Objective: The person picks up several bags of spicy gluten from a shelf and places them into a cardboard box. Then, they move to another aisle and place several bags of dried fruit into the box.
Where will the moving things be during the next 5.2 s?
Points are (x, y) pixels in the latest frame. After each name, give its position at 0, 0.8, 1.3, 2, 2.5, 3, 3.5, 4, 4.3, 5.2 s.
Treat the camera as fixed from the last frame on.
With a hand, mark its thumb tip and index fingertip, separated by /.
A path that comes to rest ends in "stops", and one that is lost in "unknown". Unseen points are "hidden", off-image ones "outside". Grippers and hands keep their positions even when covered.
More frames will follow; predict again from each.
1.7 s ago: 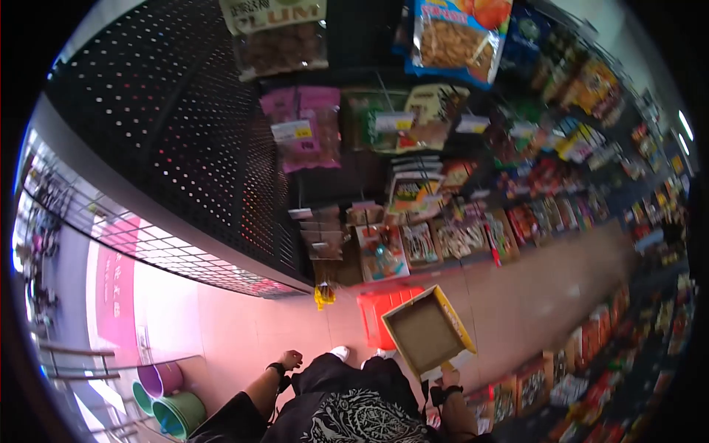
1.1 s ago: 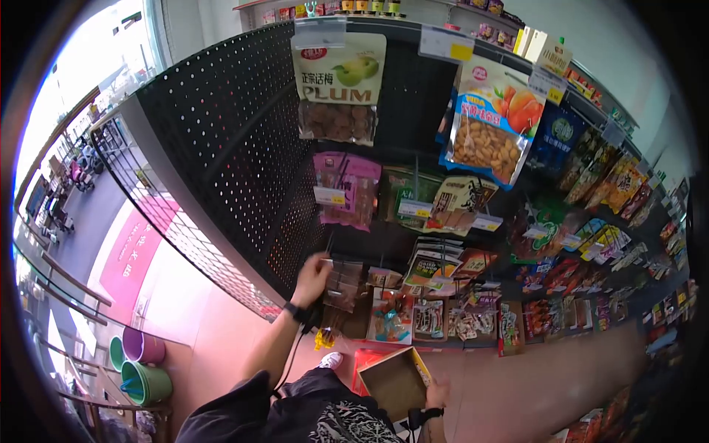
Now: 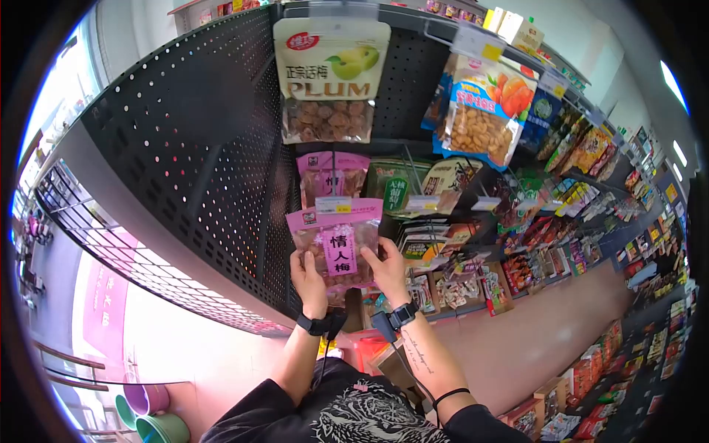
yellow cardboard box: (397, 368) (428, 369) (424, 359) (413, 358) stops
pink bag of dried plums: (338, 244) (434, 365) (421, 374) (421, 352) (426, 334) hidden hidden hidden hidden hidden
pink bag of dried plums: (332, 177) (332, 177) (332, 177) (332, 177) (332, 177) (332, 177) (335, 186) (338, 252) (383, 316) (430, 339)
left hand: (307, 253)/(309, 248) (391, 362)/(392, 351) (386, 349)/(392, 336) (380, 355)/(382, 344) (357, 325)/(358, 315) (310, 200)/(292, 193) (310, 203)/(310, 202) (302, 255)/(307, 258) (355, 313)/(355, 316) (383, 336)/(385, 326)
right hand: (363, 249)/(370, 241) (442, 372)/(444, 370) (437, 379)/(436, 376) (434, 354)/(434, 352) (435, 348)/(438, 341) (354, 229)/(365, 209) (343, 224)/(357, 205) (361, 272)/(375, 254) (400, 325)/(406, 315) (444, 339)/(443, 337)

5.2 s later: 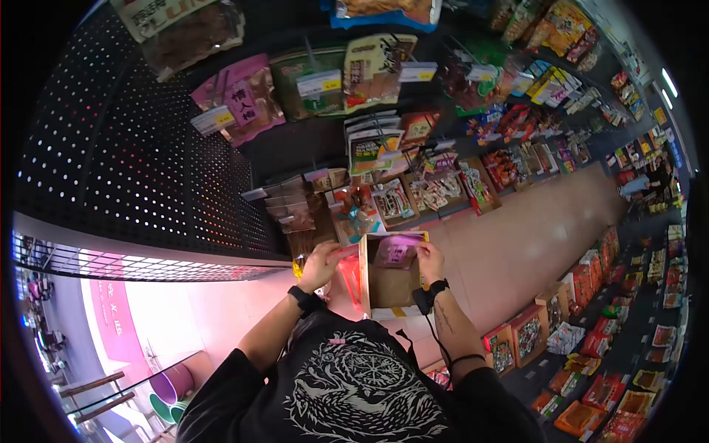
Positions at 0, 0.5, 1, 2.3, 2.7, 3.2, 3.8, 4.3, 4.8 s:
yellow cardboard box: (394, 274) (394, 274) (394, 274) (394, 274) (397, 274) (396, 273) (433, 274) (446, 273) (461, 262)
pink bag of dried plums: (239, 100) (239, 100) (244, 127) (397, 263) (486, 231) stops
left hand: (338, 255)/(339, 244) (225, 133)/(206, 133) (215, 146)/(220, 147) (383, 267)/(378, 265) (374, 274)/(369, 268) (306, 320)/(307, 320) (319, 322)/(318, 320) (322, 250)/(322, 251) (324, 237)/(324, 243)
right hand: (416, 248)/(415, 245) (275, 147)/(283, 123) (265, 137)/(282, 120) (417, 272)/(425, 263) (413, 300)/(418, 291) (414, 322)/(413, 311) (431, 323)/(434, 314) (414, 309)/(424, 298) (436, 290)/(435, 293)

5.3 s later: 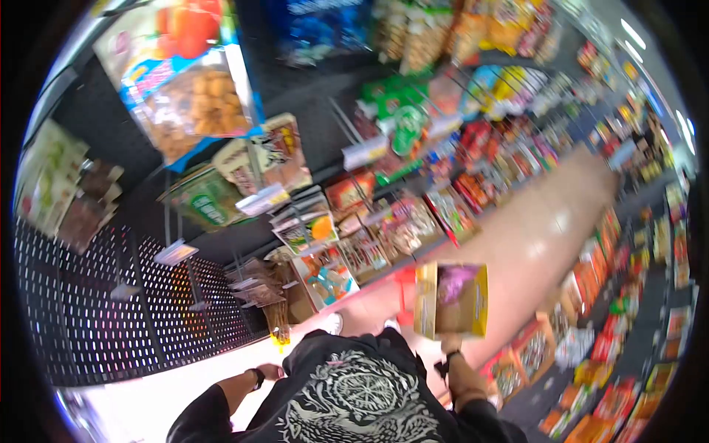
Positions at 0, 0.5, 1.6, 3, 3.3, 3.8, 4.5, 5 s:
green bag of raisins: (204, 199) (204, 199) (204, 199) (229, 277) (333, 313) (469, 302) (464, 310) (464, 310)
left hand: (281, 371)/(281, 370) (349, 425)/(348, 423) (189, 239)/(180, 228) (203, 296)/(207, 303) (305, 320)/(307, 316) (376, 309)/(379, 302) (257, 275)/(252, 266) (194, 220)/(191, 216)
right hand: (441, 343)/(439, 340) (458, 308)/(457, 306) (252, 244)/(252, 219) (255, 293)/(262, 264) (372, 308)/(370, 300) (480, 310)/(483, 306) (353, 264)/(349, 249) (239, 234)/(243, 207)

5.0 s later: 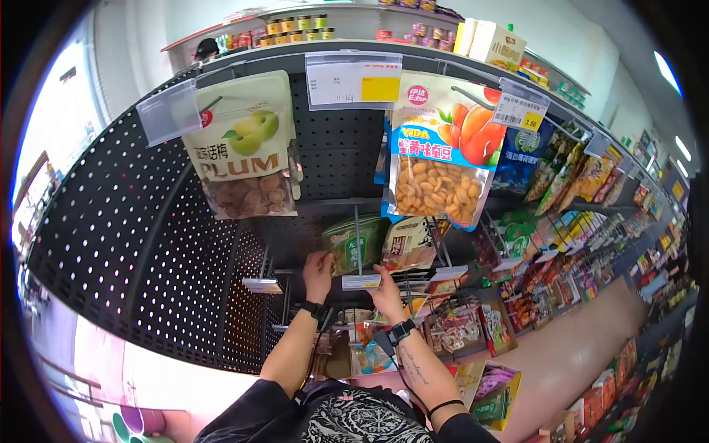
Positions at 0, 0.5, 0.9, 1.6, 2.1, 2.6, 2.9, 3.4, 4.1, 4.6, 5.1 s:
green bag of raisins: (356, 245) (346, 310) (358, 332) (499, 398) (491, 403) (483, 408) stops
cream bag of hawthorn slices: (411, 244) (411, 244) (411, 244) (411, 244) (411, 244) (411, 246) (423, 277) (429, 301) (513, 384) (507, 393) (501, 402)
left hand: (330, 255)/(326, 250) (315, 304)/(315, 305) (331, 330)/(334, 330) (444, 362)/(447, 358) (401, 317)/(402, 312) (395, 272)/(388, 257) (386, 301)/(391, 294) (386, 334)/(394, 329) (492, 374)/(496, 368) (469, 356)/(471, 349) (400, 255)/(384, 238)
right hand: (366, 285)/(376, 265) (362, 328)/(366, 319) (388, 354)/(388, 334) (508, 404)/(509, 401) (488, 348)/(488, 343) (432, 266)/(440, 254) (445, 293)/(447, 287) (457, 323)/(458, 317) (518, 397)/(521, 393) (517, 383)/(517, 381) (436, 259)/(448, 244)

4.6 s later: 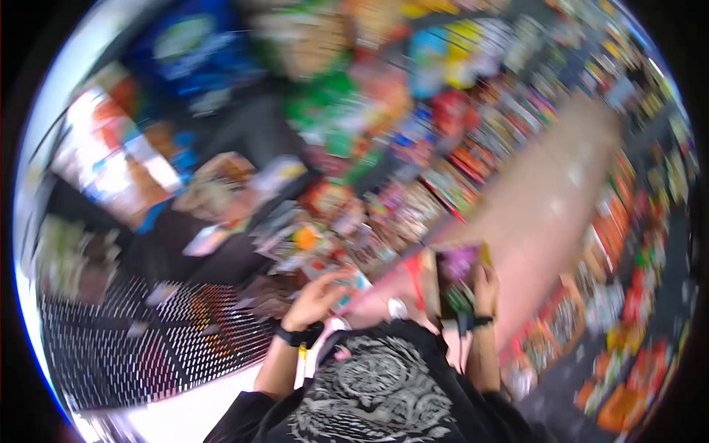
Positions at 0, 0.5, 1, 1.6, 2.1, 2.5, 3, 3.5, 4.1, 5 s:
cream bag of hawthorn slices: (464, 289) (466, 297) (468, 305) (468, 305) hidden hidden hidden hidden hidden hidden
cream bag of hawthorn slices: (219, 188) (228, 194) (242, 242) (269, 258) (487, 280) (480, 283) (475, 282) (328, 297) (238, 314) (267, 258)
left hand: (343, 290)/(348, 277) (215, 226)/(202, 218) (213, 286)/(207, 264) (238, 305)/(231, 280) (357, 311)/(364, 292) (364, 312)/(370, 295) (357, 316)/(357, 301) (314, 323)/(289, 288) (223, 327)/(221, 318) (231, 285)/(230, 274)
right hand: (475, 269)/(475, 266) (257, 200)/(266, 173) (266, 227)/(271, 228) (293, 259)/(298, 246) (489, 292)/(492, 287) (484, 296)/(491, 290) (478, 290)/(481, 287) (365, 316)/(356, 309) (258, 339)/(255, 304) (280, 283)/(293, 248)

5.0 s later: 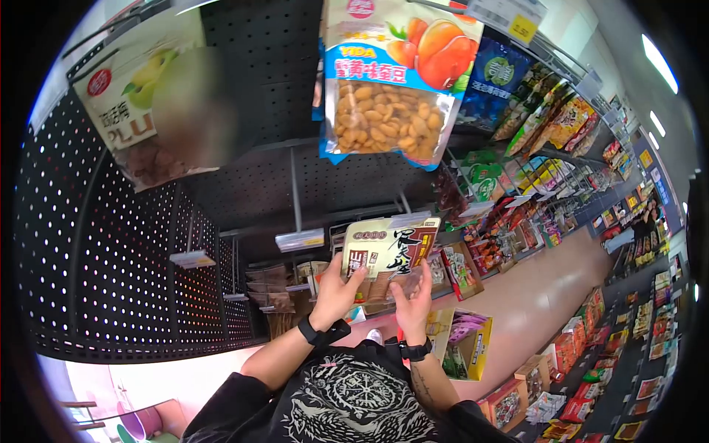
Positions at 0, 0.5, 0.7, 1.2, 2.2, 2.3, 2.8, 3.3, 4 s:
cream bag of hawthorn slices: hidden hidden hidden hidden hidden hidden (462, 354) (478, 340) (378, 248)
cream bag of hawthorn slices: (388, 258) (383, 254) (384, 250) (396, 250) (362, 180) stops
left hand: (364, 268)/(357, 256) (364, 259)/(356, 249) (364, 260)/(356, 249) (372, 259)/(365, 247) (347, 324)/(353, 316) (343, 334)/(348, 327) (386, 338)/(386, 332) (420, 333)/(418, 323) (369, 250)/(368, 241)
right hand: (393, 285)/(423, 261) (397, 272)/(419, 245) (396, 273)/(417, 247) (403, 271)/(427, 246) (419, 292)/(424, 282) (428, 327)/(432, 321) (462, 366)/(468, 361) (489, 341)/(486, 339) (382, 264)/(393, 240)

